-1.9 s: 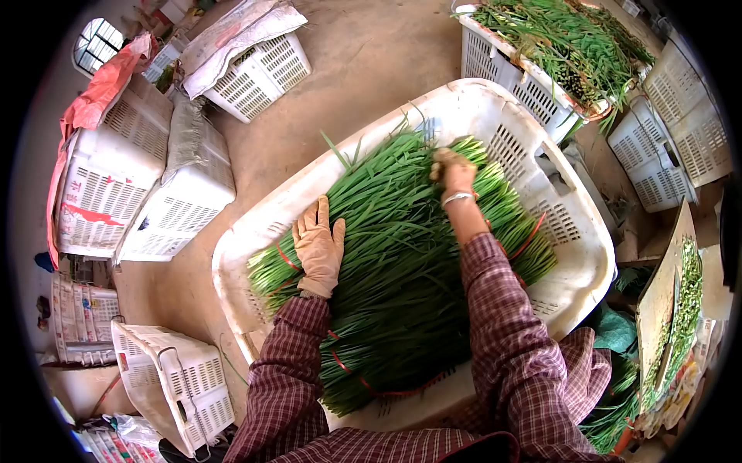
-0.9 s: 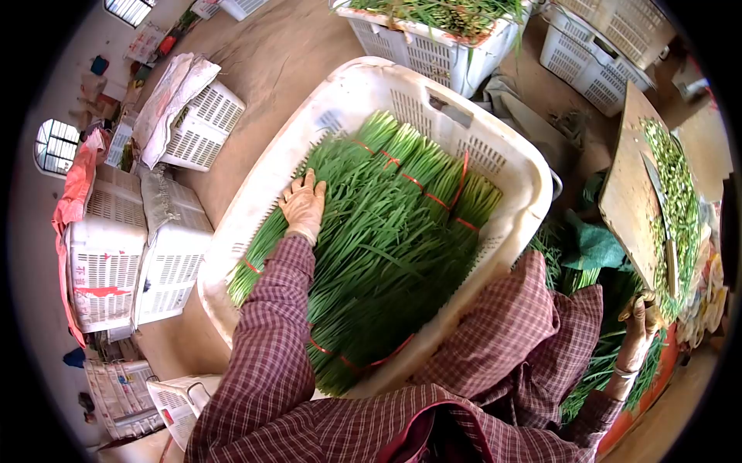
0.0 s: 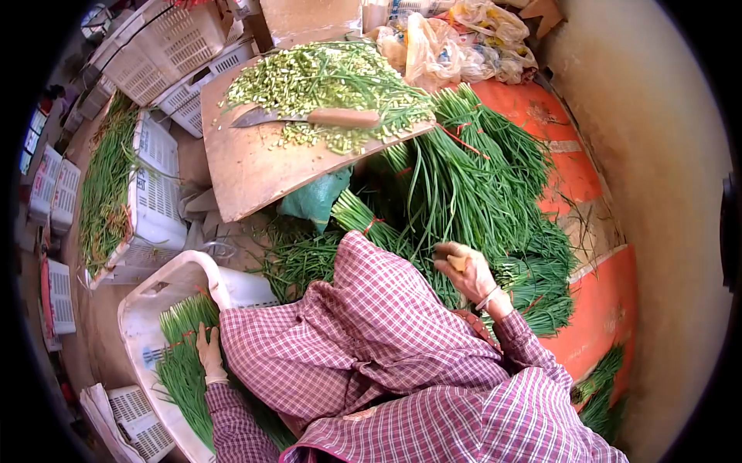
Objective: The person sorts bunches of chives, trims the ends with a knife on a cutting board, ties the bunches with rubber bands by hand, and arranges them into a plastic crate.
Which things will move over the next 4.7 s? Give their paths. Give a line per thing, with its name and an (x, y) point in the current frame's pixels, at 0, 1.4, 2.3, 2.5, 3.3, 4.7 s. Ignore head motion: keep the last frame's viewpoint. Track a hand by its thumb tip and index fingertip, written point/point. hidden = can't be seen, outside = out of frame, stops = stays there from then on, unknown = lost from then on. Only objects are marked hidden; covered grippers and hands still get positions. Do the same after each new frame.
bunch of green chives with red tie: hidden (145, 138) (202, 178) (202, 178) (201, 184) (188, 201)
knife with wooden handle: (307, 117) (307, 117) (343, 105) (339, 115) (322, 130) hidden
left hand: (215, 329)/(200, 321) (138, 92)/(130, 47) (289, 166)/(247, 97) (282, 158)/(249, 99) (278, 150)/(255, 109) (294, 205)/(295, 187)
right hand: (436, 263)/(436, 250) (353, 172)/(340, 114) (358, 127)/(359, 125) (357, 143)/(361, 132) (340, 148)/(355, 142) (249, 159)/(201, 116)

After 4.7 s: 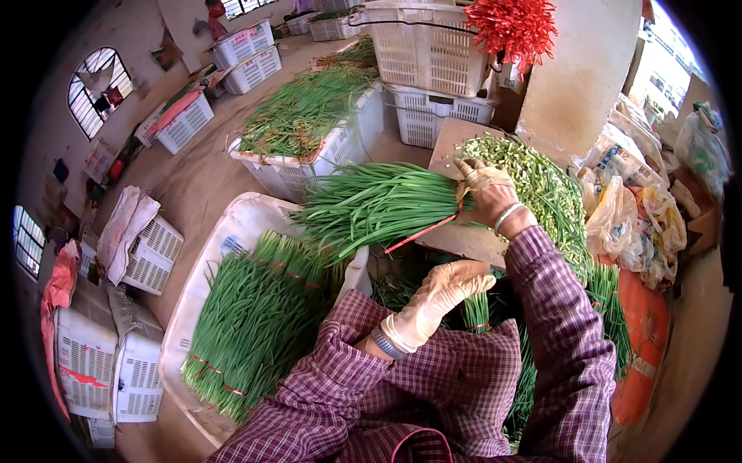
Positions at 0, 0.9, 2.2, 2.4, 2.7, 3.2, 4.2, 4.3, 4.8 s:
bunch of green chives with red tie: (400, 199) (315, 288) (277, 312) (286, 313) (283, 314) (270, 316) (263, 312) (268, 313) (277, 334)
left hand: (490, 282)/(490, 268) (331, 335)/(328, 296) (314, 357)/(292, 328) (309, 349)/(297, 323) (300, 348)/(301, 321) (290, 347)/(283, 321) (265, 352)/(268, 326) (259, 359)/(262, 331) (272, 399)/(274, 352)
right hand: (464, 214)/(459, 156) (414, 356)/(411, 323) (310, 339)/(322, 322) (322, 339)/(335, 331) (326, 372)/(330, 362) (357, 453)/(354, 436) outside/(335, 460) (342, 427)/(352, 405) (404, 290)/(401, 276)

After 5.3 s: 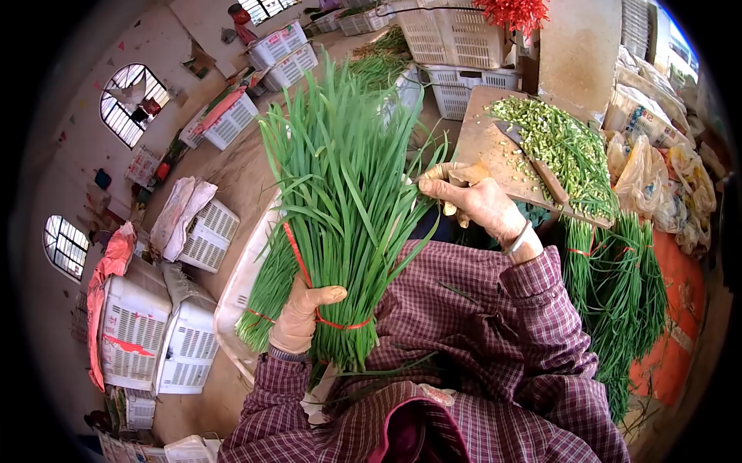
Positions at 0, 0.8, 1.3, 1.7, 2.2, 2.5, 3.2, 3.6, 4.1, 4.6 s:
bunch of green chives with red tie: (344, 231) (359, 235) (380, 237) (383, 238) (387, 240) (390, 239) (384, 252) (373, 258) stops
left hand: (340, 293)/(339, 258) (357, 296)/(353, 259) (377, 305)/(369, 266) (377, 305)/(371, 267) (377, 307)/(373, 271) (379, 307)/(376, 270) (378, 292)/(377, 268) (354, 295)/(358, 277) (368, 283)/(367, 270) (369, 285)/(368, 273)
right hand: (419, 188)/(419, 192) (478, 156)/(478, 150) (421, 161)/(427, 157) (437, 184)/(437, 173) (481, 137)/(483, 144) (444, 162)/(454, 159) (415, 237)/(418, 220) (419, 261)/(419, 248) (396, 253)/(395, 247) (398, 243)/(407, 244)

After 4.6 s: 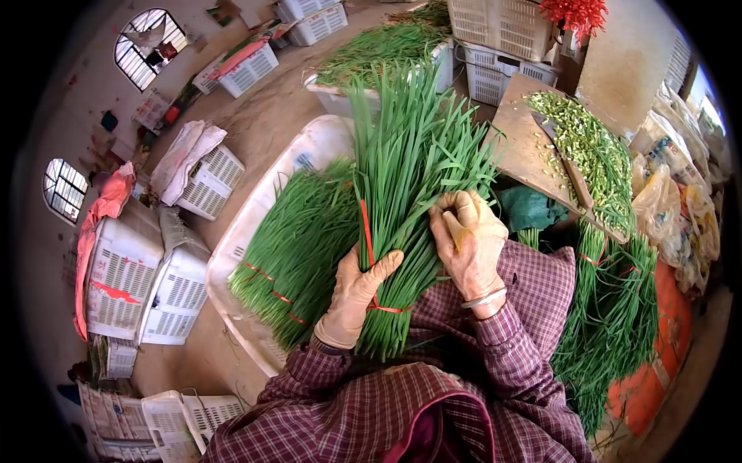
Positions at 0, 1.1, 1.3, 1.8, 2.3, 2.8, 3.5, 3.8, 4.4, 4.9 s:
bunch of green chives with red tie: (402, 222) (402, 224) (405, 223) (402, 226) (487, 170) (446, 209) (413, 226) (401, 224) stops
left hand: (389, 254)/(389, 240) (394, 258)/(388, 240) (387, 258)/(386, 240) (378, 245)/(383, 235) (472, 262)/(438, 164) (425, 199)/(440, 205) (384, 243)/(390, 226) (366, 250)/(372, 229) (374, 259)/(375, 229) (380, 258)/(382, 232)
right hand: (434, 213)/(443, 216) (439, 204)/(436, 209) (531, 170)/(509, 151) (455, 227)/(462, 221) (428, 278)/(442, 247) (438, 294)/(426, 269) (474, 216)/(470, 212) (565, 201)/(564, 192) (487, 199)/(487, 191) (506, 196)/(511, 183)

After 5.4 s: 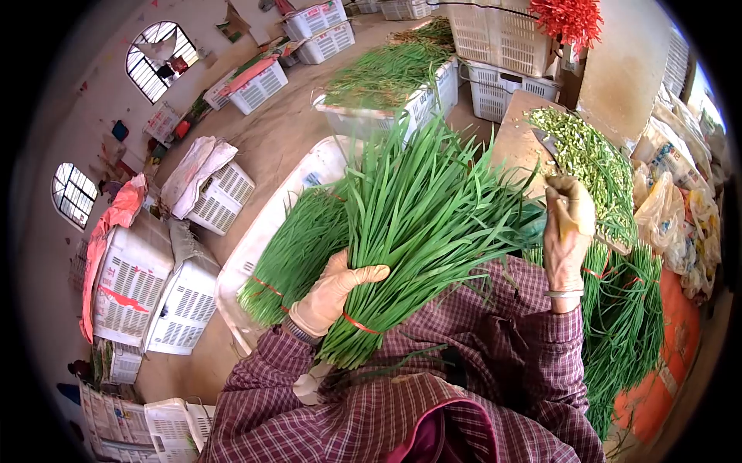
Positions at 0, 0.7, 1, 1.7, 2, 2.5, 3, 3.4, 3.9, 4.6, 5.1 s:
bunch of green chives with red tie: (408, 243) (481, 361) (471, 298) (373, 208) (337, 235) (375, 260) (392, 264) (405, 268) (411, 264) (416, 268) (415, 270)
left hand: (388, 268)/(395, 247) (393, 316)/(405, 285) (293, 268)/(302, 249) (356, 204)/(360, 174) (322, 202)/(343, 177) (386, 237)/(392, 187) (416, 252)/(402, 196) (438, 256)/(407, 198) (444, 259)/(409, 198) (443, 263)/(410, 206) (444, 259)/(396, 203)
right hand: (545, 192)/(552, 184) (441, 381)/(450, 356) (478, 315)/(484, 279) (386, 284)/(422, 203) (461, 256)/(470, 251) (424, 195)/(437, 174) (541, 135)/(549, 116) (460, 200)/(480, 191) (463, 194)/(476, 193) (478, 208)/(491, 199) (453, 205)/(471, 214)

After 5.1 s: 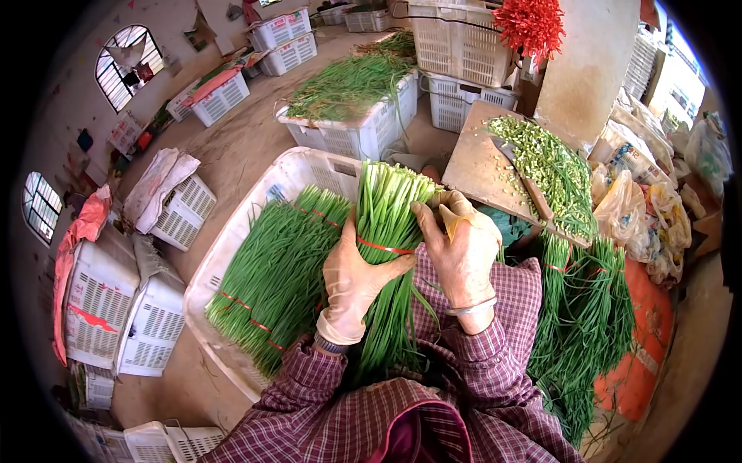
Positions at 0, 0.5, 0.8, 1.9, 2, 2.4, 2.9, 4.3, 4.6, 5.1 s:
bunch of green chives with red tie: (387, 272) (372, 279) (368, 278) (374, 279) (373, 278) (371, 276) (357, 268) (193, 200) (220, 240) (343, 245)
left hand: (414, 259)/(365, 209) (377, 259)/(383, 233) (370, 257)/(374, 228) (383, 260)/(372, 227) (384, 260)/(372, 229) (381, 259)/(370, 228) (354, 241)/(355, 216) (141, 187)/(163, 168) (220, 226)/(218, 198) (362, 228)/(357, 213)
right hand: (421, 208)/(438, 215) (402, 215)/(412, 216) (393, 219)/(403, 227) (403, 224)/(417, 223) (397, 224)/(412, 224) (417, 203)/(421, 208) (496, 208)/(538, 171) (418, 295)/(407, 285) (483, 272)/(479, 260) (527, 276)/(526, 265)

